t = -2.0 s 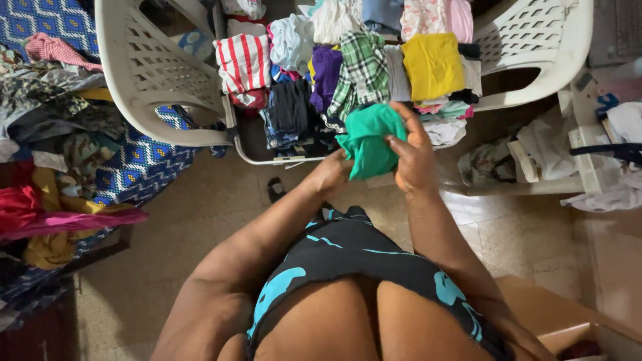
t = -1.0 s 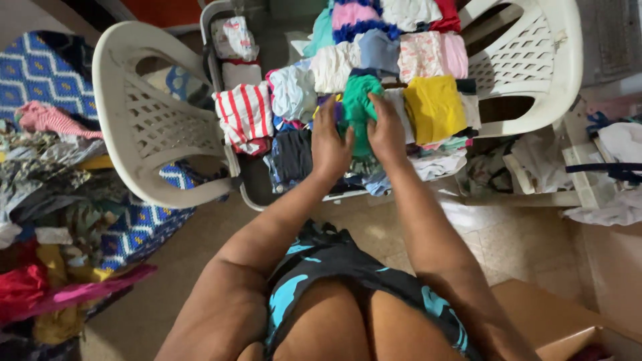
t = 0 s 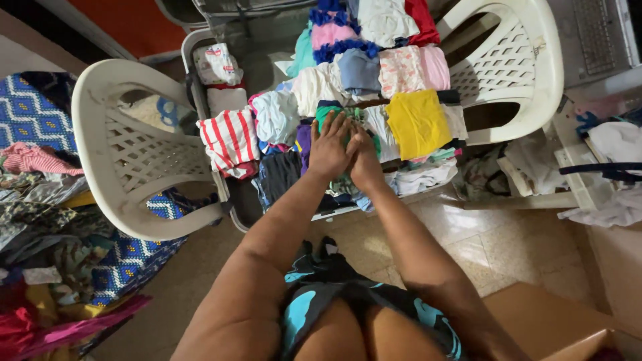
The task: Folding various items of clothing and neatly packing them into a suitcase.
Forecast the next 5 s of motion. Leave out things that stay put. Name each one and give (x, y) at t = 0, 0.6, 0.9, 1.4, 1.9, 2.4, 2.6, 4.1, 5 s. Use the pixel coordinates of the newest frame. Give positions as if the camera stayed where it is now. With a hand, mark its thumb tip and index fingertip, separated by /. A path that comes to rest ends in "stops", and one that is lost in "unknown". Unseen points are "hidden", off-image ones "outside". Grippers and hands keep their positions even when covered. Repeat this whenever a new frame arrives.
green garment: (335, 130) (340, 140) (339, 143) (340, 142) (341, 135) (328, 117) stops
left hand: (359, 141)/(348, 119) (358, 152)/(347, 117) (355, 154)/(347, 119) (355, 150)/(346, 117) (358, 148)/(348, 113) (365, 185)/(343, 147) (347, 212)/(317, 180) outside outside
right hand: (350, 143)/(352, 124) (365, 145)/(372, 132) (360, 147)/(371, 129) (358, 145)/(370, 127) (356, 166)/(367, 140) (373, 180)/(391, 149) (361, 196)/(373, 166) outside outside

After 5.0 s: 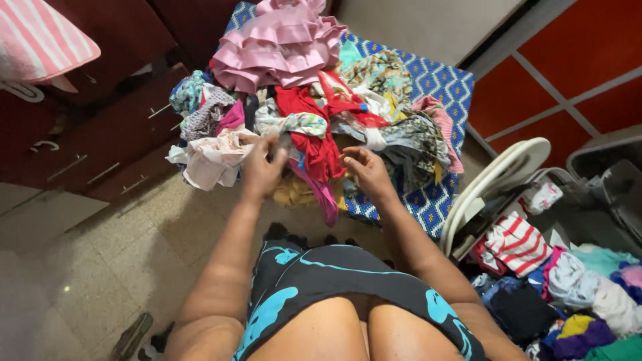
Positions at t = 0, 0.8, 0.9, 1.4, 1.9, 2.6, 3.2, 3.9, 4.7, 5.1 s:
navy blue garment: hidden hidden hidden (198, 84) (198, 84) (198, 84) (198, 84) (198, 84) (175, 64) (189, 108)
magenta garment: (232, 116) (232, 116) (232, 116) (301, 104) (390, 117) (397, 111) hidden hidden (406, 144) (406, 144)
pink ruffled dress: (278, 48) (278, 48) (278, 48) (294, 10) (340, 30) (347, 26) (333, 33) (318, 36) (311, 32) (311, 32)
bunch of mixed clothes: (241, 128) (248, 109) (253, 112) (279, 106) (368, 111) (382, 107) (396, 110) (405, 105) (403, 113) (403, 113)
left hand: (288, 153)/(281, 139) (239, 99)/(204, 78) (240, 99)/(213, 78) (270, 81)/(274, 73) (379, 88)/(346, 71) (369, 33)/outside (319, 56)/(324, 50) (285, 74)/(281, 51) (178, 89)/(164, 61) (183, 97)/(185, 90)
right hand: (347, 159)/(344, 152) (277, 111)/(305, 80) (283, 117)/(307, 85) (314, 95)/(322, 78) (412, 93)/(422, 84) (364, 117)/(393, 98) (382, 117)/(409, 101) (388, 112)/(409, 104) (266, 97)/(280, 82) (251, 97)/(261, 87)

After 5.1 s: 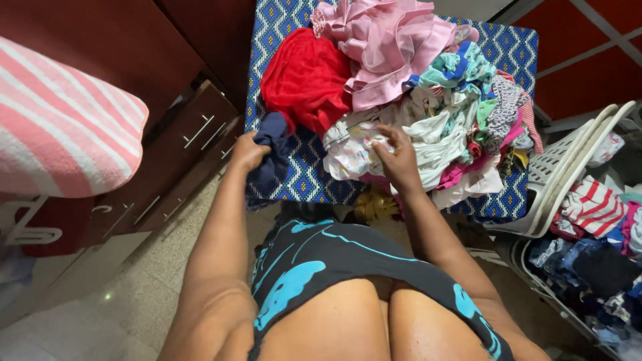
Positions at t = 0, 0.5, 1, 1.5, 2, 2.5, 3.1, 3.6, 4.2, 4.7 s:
navy blue garment: (269, 155) (404, 145) (539, 145) outside outside (578, 165) (606, 153) outside (640, 218) (619, 292)
left hand: (268, 148)/(264, 138) (385, 133)/(401, 130) (452, 144)/(483, 112) (545, 100)/(530, 93) (540, 69)/(546, 56) (634, 125)/(635, 110) (583, 148)/(614, 124) outside outside (641, 324)/outside
right hand: (374, 144)/(379, 129) (446, 136)/(437, 124) outside outside outside outside outside outside outside outside

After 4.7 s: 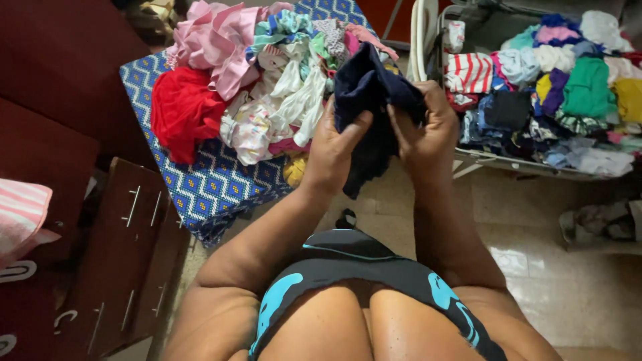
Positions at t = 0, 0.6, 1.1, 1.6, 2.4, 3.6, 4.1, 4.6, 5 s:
navy blue garment: (373, 108) (481, 148) (556, 132) (563, 162) (545, 149) (508, 221) (519, 224) (580, 214) (564, 205)
left hand: (367, 116)/(363, 91) (430, 106)/(425, 117) (535, 128)/(538, 118) (560, 158)/(570, 143) (487, 159)/(495, 149) (512, 203)/(517, 201) (530, 202)/(526, 201) (521, 194)/(507, 195) (554, 203)/(546, 196)
right hand: (392, 104)/(400, 94) (540, 137)/(555, 129) (562, 151)/(576, 143) (626, 182)/outside (585, 140)/(602, 139) (542, 204)/(507, 192) (538, 231)/(526, 211) (611, 219)/(604, 207) (589, 218)/(574, 203)

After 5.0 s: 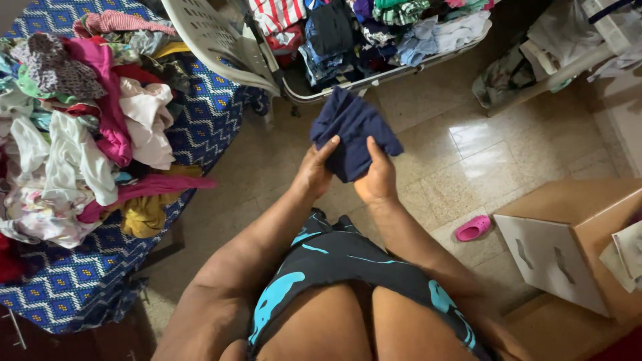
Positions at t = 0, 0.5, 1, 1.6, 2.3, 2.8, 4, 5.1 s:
navy blue garment: (351, 133) (318, 129) (294, 106) (292, 63) (290, 63) (303, 77) (283, 64) (254, 37)
left hand: (336, 140)/(340, 126) (313, 128)/(305, 119) (283, 86)/(285, 88) (274, 63)/(265, 57) (289, 58)/(291, 56) (299, 71)/(298, 73) (309, 85)/(296, 67) (263, 68)/(255, 64)
right hand: (372, 139)/(361, 124) (359, 133)/(371, 116) (294, 104)/(295, 95) (291, 70)/(302, 53) (294, 81)/(297, 81) (295, 92)/(296, 95) (300, 54)/(300, 51) (274, 21)/(277, 11)

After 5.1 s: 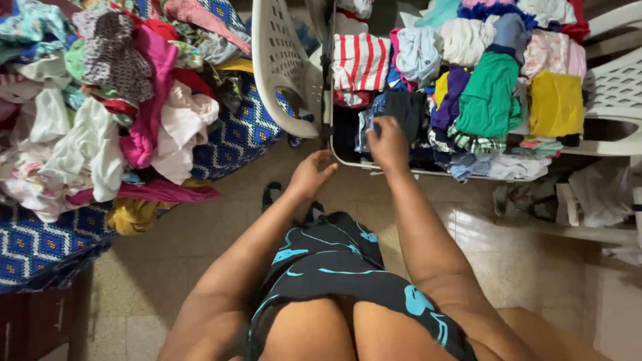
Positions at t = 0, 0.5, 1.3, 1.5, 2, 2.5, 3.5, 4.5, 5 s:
magenta garment: (151, 92) (151, 92) (151, 92) (151, 92) (151, 92) (151, 92) (77, 110) outside (71, 110)
left hand: (336, 167)/(329, 152) (381, 126)/(360, 119) (377, 130)/(355, 113) (366, 143)/(350, 119) (256, 157)/(247, 138) (89, 174)/(68, 151) (36, 172)/(5, 149) outside (69, 144)/(36, 86)
right hand: (368, 130)/(375, 120) (388, 133)/(400, 109) (385, 131)/(400, 108) (383, 130)/(400, 108) (288, 145)/(286, 134) (146, 138)/(147, 124) (74, 73)/(61, 68) (136, 81)/(131, 52) (56, 103)/(56, 96)

